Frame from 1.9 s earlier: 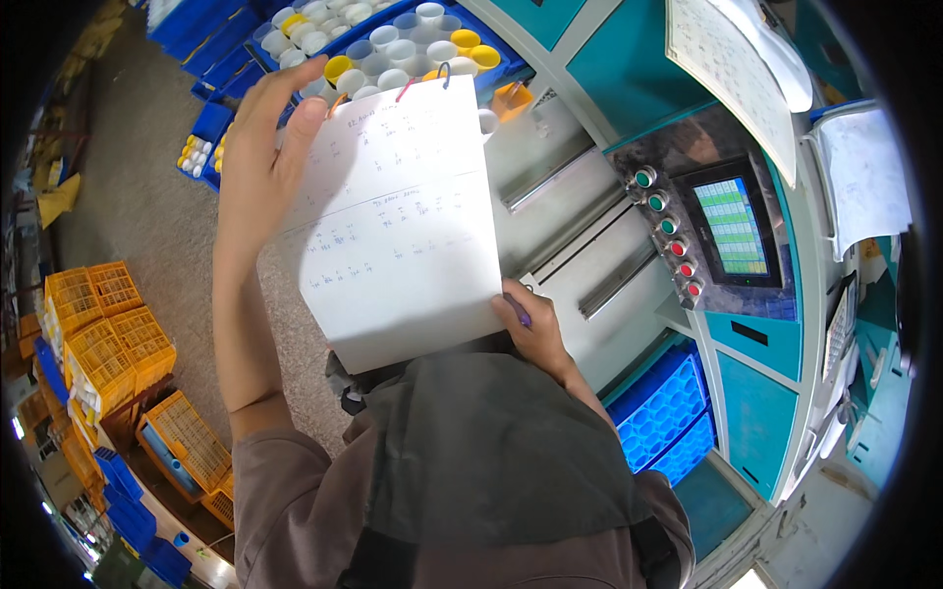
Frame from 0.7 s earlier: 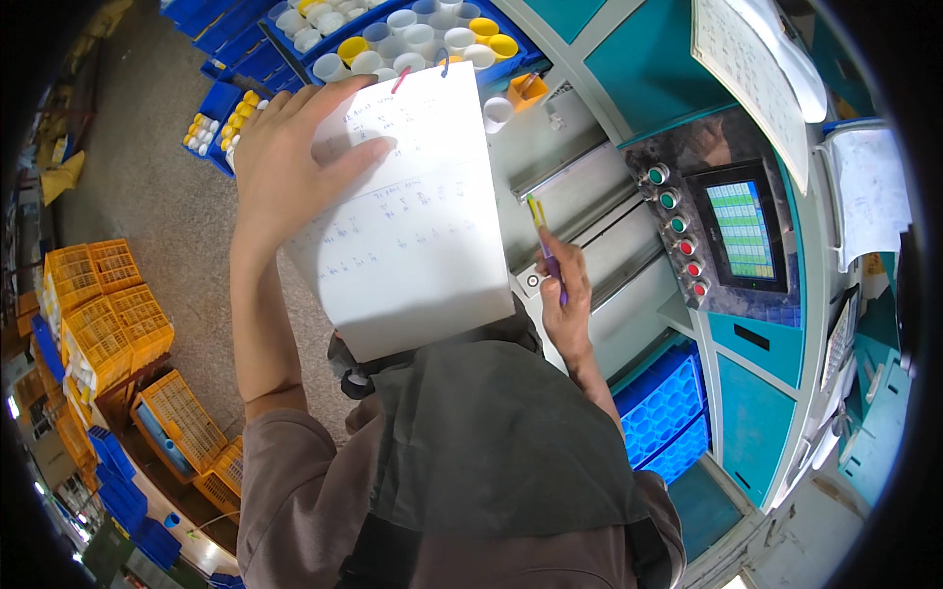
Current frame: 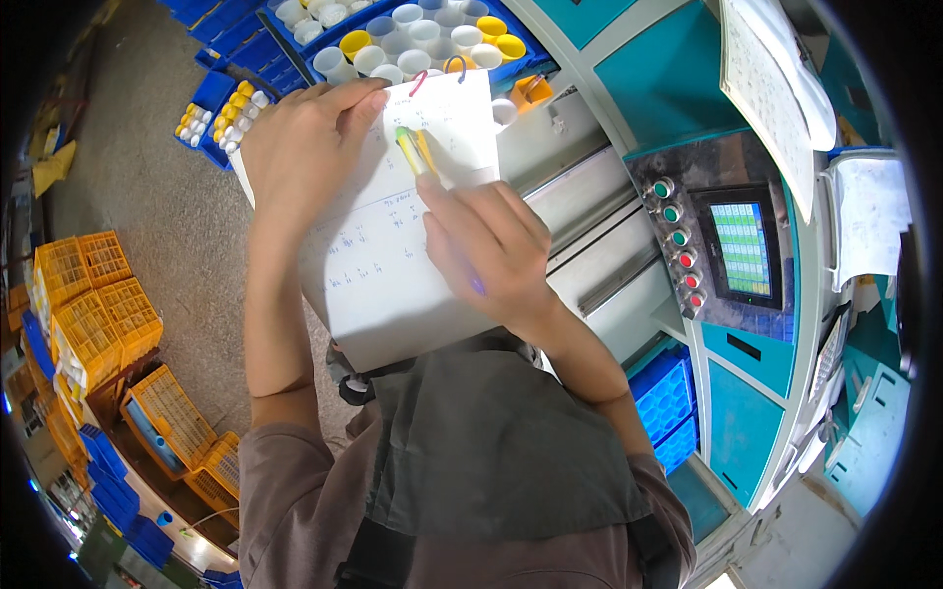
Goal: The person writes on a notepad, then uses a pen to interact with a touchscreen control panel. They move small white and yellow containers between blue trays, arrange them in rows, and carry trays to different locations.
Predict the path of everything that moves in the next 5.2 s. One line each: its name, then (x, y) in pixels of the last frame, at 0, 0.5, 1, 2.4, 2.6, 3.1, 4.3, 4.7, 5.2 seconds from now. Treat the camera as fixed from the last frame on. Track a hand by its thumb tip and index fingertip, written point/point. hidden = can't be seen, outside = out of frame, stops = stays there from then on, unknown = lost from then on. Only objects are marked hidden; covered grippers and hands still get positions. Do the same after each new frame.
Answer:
white ring-bound notepad: (398, 224) (393, 220) (393, 218) (413, 219) (419, 217) (420, 218) (401, 202) (412, 205) (413, 210)
multicolor pen with purple grip: (438, 203) (437, 205) (439, 204) (561, 205) (563, 205) (562, 230) (501, 177) (568, 211) (507, 189)
left hand: (378, 98)/(371, 94) (379, 95)/(372, 92) (379, 96)/(369, 94) (378, 94)/(369, 85) (381, 94)/(375, 90) (397, 95)/(390, 91) (404, 93)/(392, 89) (401, 90)/(393, 89) (411, 95)/(402, 92)
right hand: (445, 219)/(433, 187) (442, 213)/(430, 178) (442, 211)/(431, 179) (542, 235)/(553, 216) (552, 229)/(569, 209) (531, 199)/(534, 186) (441, 127)/(463, 139) (516, 162)/(554, 157) (446, 132)/(469, 137)

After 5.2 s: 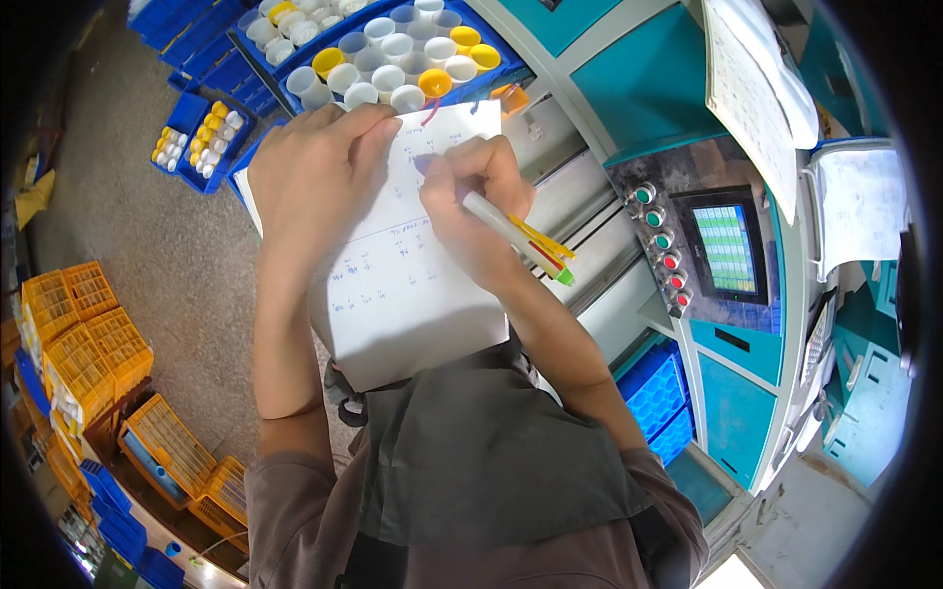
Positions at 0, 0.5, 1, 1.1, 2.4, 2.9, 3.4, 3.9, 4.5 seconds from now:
white ring-bound notepad: (401, 244) (398, 235) (397, 238) (401, 235) (420, 252) (413, 253) stops
multicolor pen with purple grip: (494, 218) (491, 214) (503, 223) (537, 239) (702, 314) (714, 283) (716, 313) (716, 271) (711, 293)
left hand: (391, 127)/(382, 123) (396, 120)/(386, 116) (391, 124)/(383, 116) (390, 121)/(381, 114) (381, 168)/(389, 95) (369, 163)/(383, 94) (374, 157)/(385, 93) stops
right hand: (429, 162)/(453, 167) (428, 157)/(451, 161) (434, 163)/(460, 170) (478, 182)/(506, 191) (694, 305)/(711, 297) (708, 277)/(727, 272) (713, 305)/(728, 304) (709, 268)/(727, 265) (707, 286)/(725, 282)

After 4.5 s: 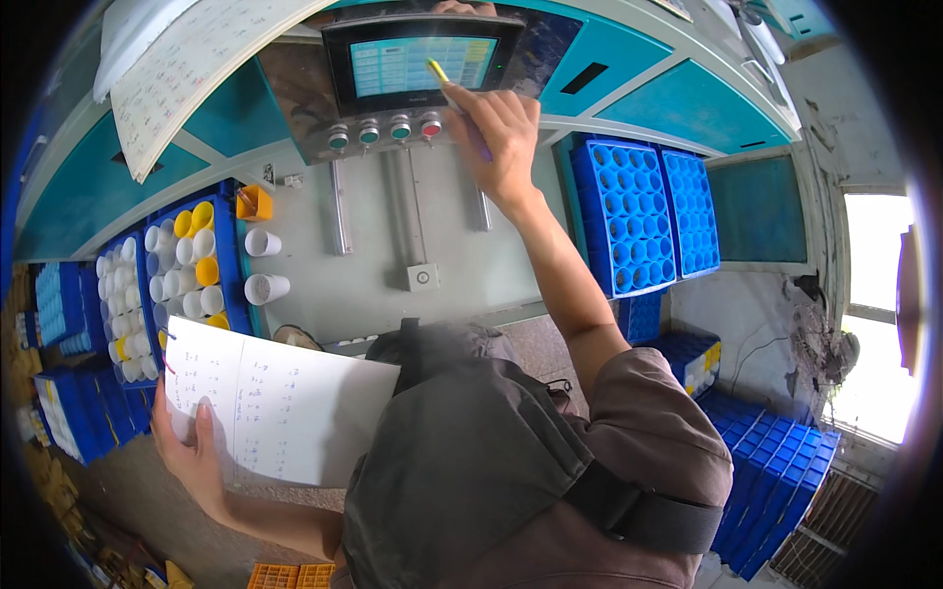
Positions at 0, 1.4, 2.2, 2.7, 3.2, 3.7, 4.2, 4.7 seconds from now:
multicolor pen with purple grip: (460, 109) (475, 114) (465, 107) (447, 127) (480, 106) (460, 118) (472, 127) (504, 112)
right hand: (451, 111)/(451, 87) (465, 109)/(467, 91) (463, 106)/(458, 88) (441, 129)/(439, 109) (475, 103)/(473, 84) (453, 112)/(450, 94) (468, 117)/(463, 104) (495, 107)/(497, 91)

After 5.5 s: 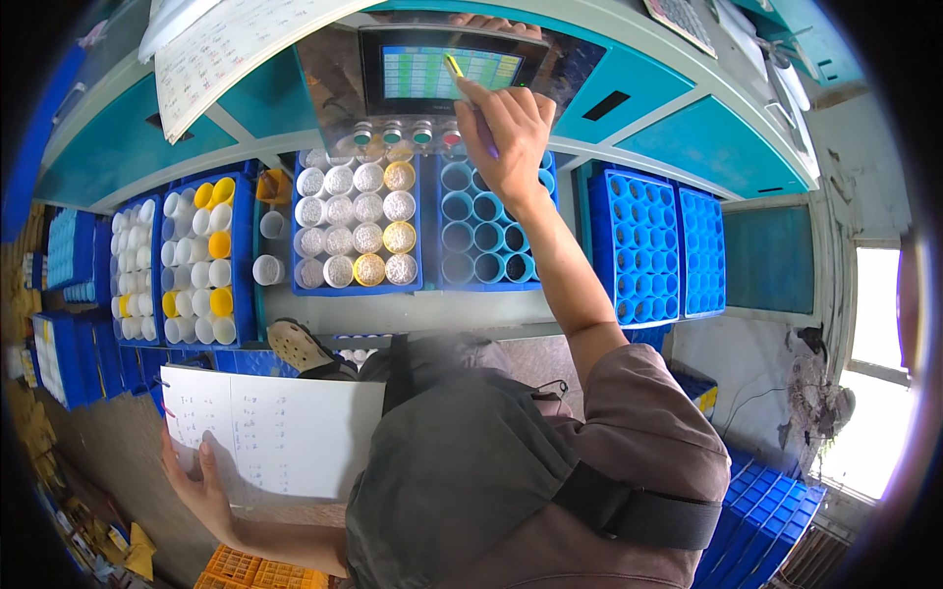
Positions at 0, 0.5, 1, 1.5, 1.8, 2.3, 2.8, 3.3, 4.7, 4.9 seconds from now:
white ring-bound notepad: (265, 437) (269, 438) (253, 428) (246, 415) (245, 410) (245, 412) (247, 413) (231, 413) (131, 9) (131, 9)
multicolor pen with purple grip: (471, 106) (469, 120) (435, 137) (454, 136) (454, 140) (481, 146) (497, 148) (413, 216) (587, 48) outside
left hand: (197, 444)/(166, 425) (203, 451)/(166, 431) (190, 439)/(154, 417) (186, 426)/(151, 400) (185, 423)/(150, 399) (181, 421)/(149, 397) (179, 425)/(147, 402) (184, 482)/(156, 473) (60, 123)/(79, 109) (107, 283)/(122, 261)
right hand: (466, 105)/(465, 82) (464, 118)/(462, 98) (427, 141)/(426, 122) (444, 134)/(445, 116) (449, 141)/(448, 125) (482, 139)/(479, 126) (496, 144)/(496, 130) (402, 237)/(396, 213) (572, 45)/(579, 20) outside

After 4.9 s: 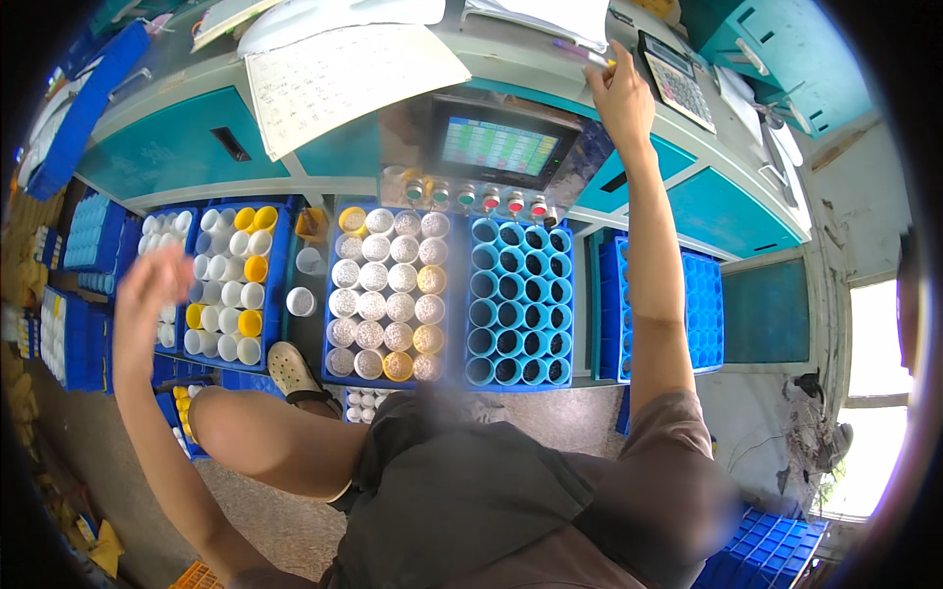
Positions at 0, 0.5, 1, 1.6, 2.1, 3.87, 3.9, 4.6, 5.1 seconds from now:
bunch of white plastic cups: hidden hidden hidden hidden hidden (138, 469) (144, 473) (177, 450) (179, 402)
bunch of white plastic cups: hidden hidden hidden hidden hidden (177, 437) (184, 442) (205, 425) (200, 425)
left hand: (166, 269)/(179, 255) (194, 435)/(206, 414) (269, 559)/(268, 536) (380, 557)/(386, 558) (249, 557)/(254, 554) (143, 470)/(140, 470) (149, 482)/(146, 482) (179, 452)/(179, 452) (183, 402)/(182, 400)
right hand: (593, 66)/(611, 46) (554, 151)/(579, 126) (369, 341)/(358, 321) (312, 427)/(306, 420) (224, 431)/(223, 425) (181, 442)/(182, 438) (187, 450)/(190, 446) (206, 428)/(210, 425) (201, 429)/(203, 429)

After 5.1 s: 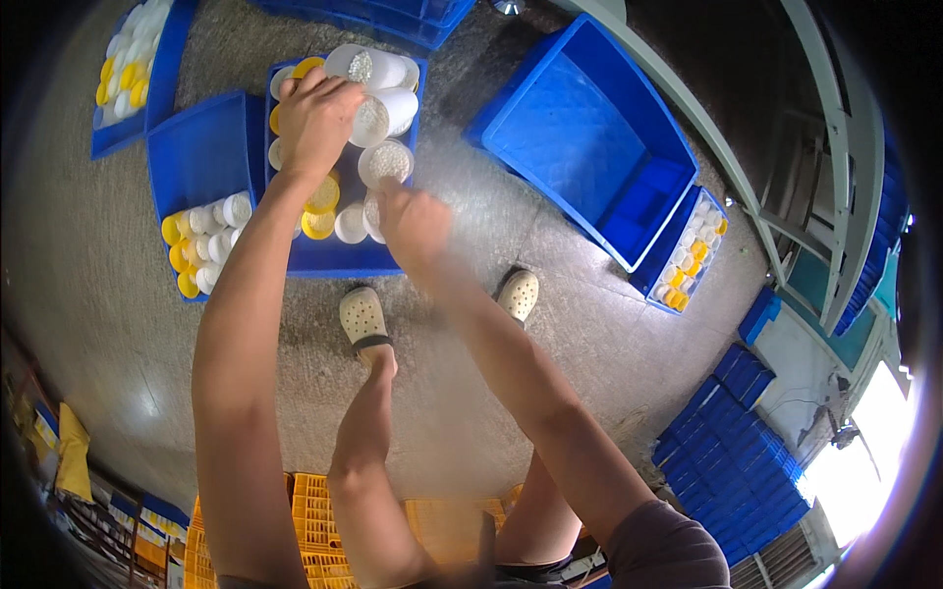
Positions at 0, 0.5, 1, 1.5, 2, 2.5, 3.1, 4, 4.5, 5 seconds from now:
pair of yellow and white cups: (183, 225) (183, 225) (181, 235) (162, 228) (238, 290) (283, 247) (262, 268) (262, 268) hidden hidden
pair of white cups: (228, 211) (228, 211) (228, 211) (219, 213) (323, 265) (358, 238) (317, 271) (317, 271) hidden hidden
pair of yellow and white cups: (192, 252) (192, 252) (192, 252) (192, 252) (192, 252) (192, 252) (191, 254) (192, 297) (277, 243) (280, 235)
pair of white cups: (228, 243) (228, 243) (228, 243) (228, 243) (228, 243) (228, 243) (228, 243) (289, 283) (356, 236) (348, 255)
left hand: (361, 97)/(360, 91) (388, 97)/(385, 97) (184, 206)/(173, 205) (166, 216)/(161, 223) (254, 262)/(249, 266) (303, 221)/(292, 228) (186, 250)/(178, 257) (187, 308)/(181, 308) (275, 243)/(266, 246) (275, 238)/(274, 239)
right hand: (389, 198)/(391, 198) (388, 192)/(392, 177) (238, 243)/(226, 233) (205, 238)/(234, 217) (339, 275)/(336, 264) (378, 244)/(383, 241) (272, 276)/(256, 264) (310, 306)/(311, 298) (366, 257)/(375, 247) (378, 277)/(383, 266)

